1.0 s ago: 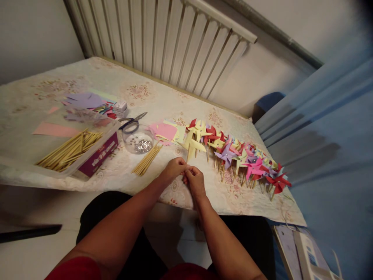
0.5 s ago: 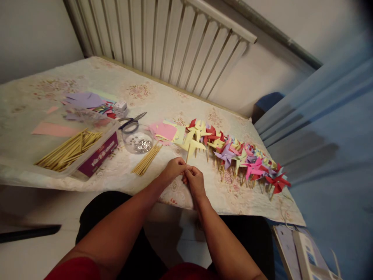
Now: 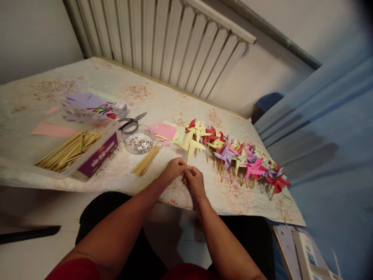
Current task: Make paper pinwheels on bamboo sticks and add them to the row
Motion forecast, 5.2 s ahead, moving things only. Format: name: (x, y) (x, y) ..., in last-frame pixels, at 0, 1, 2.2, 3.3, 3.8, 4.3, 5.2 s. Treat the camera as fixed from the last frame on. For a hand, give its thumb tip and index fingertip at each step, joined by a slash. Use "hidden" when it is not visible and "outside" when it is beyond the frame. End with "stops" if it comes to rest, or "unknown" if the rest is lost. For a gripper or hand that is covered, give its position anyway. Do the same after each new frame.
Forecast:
pale yellow paper pinwheel on a bamboo stick: (191, 145) (190, 147) (188, 147) (188, 156) (193, 161) stops
left hand: (189, 167)/(184, 168) (190, 167)/(185, 168) (189, 167)/(186, 168) (191, 176)/(188, 178) (195, 182)/(191, 183) stops
right hand: (185, 170)/(183, 172) (185, 170)/(184, 172) (185, 170)/(184, 172) (189, 182)/(188, 182) (194, 187)/(193, 187) (193, 188)/(191, 186) (195, 190)/(192, 185)

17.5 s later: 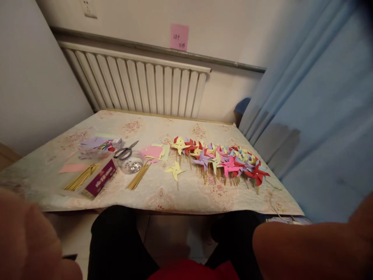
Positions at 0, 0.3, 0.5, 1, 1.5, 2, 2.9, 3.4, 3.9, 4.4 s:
pale yellow paper pinwheel on a bamboo stick: (175, 170) (175, 170) (175, 170) (175, 171) (175, 170) (178, 169) (182, 170) stops

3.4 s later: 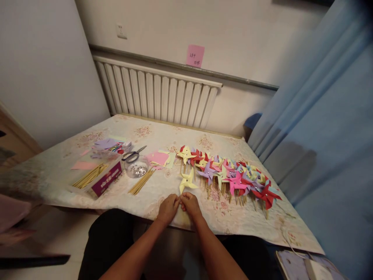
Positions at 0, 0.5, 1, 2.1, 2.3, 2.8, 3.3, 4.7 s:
pale yellow paper pinwheel on a bamboo stick: (186, 182) (188, 181) (188, 180) (189, 179) (189, 179) (184, 178) (182, 179) (177, 180)
left hand: (177, 199)/(178, 204) (177, 199)/(177, 204) (178, 199)/(178, 204) (178, 199)/(177, 204) (178, 199)/(177, 202) (180, 189)/(178, 192) (181, 187)/(178, 193) (165, 184)/(165, 184)

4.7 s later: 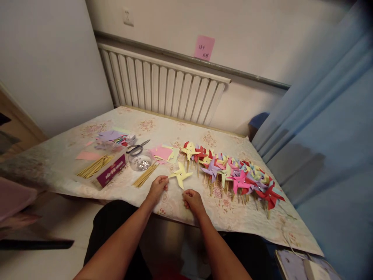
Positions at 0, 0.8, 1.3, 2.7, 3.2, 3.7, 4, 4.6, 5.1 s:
pale yellow paper pinwheel on a bamboo stick: (181, 176) (179, 177) (178, 176) (179, 177) (181, 185) (177, 189) stops
right hand: (183, 194)/(183, 195) (182, 195)/(183, 196) (182, 195)/(183, 196) (183, 195)/(183, 197) (194, 198)/(192, 202) stops

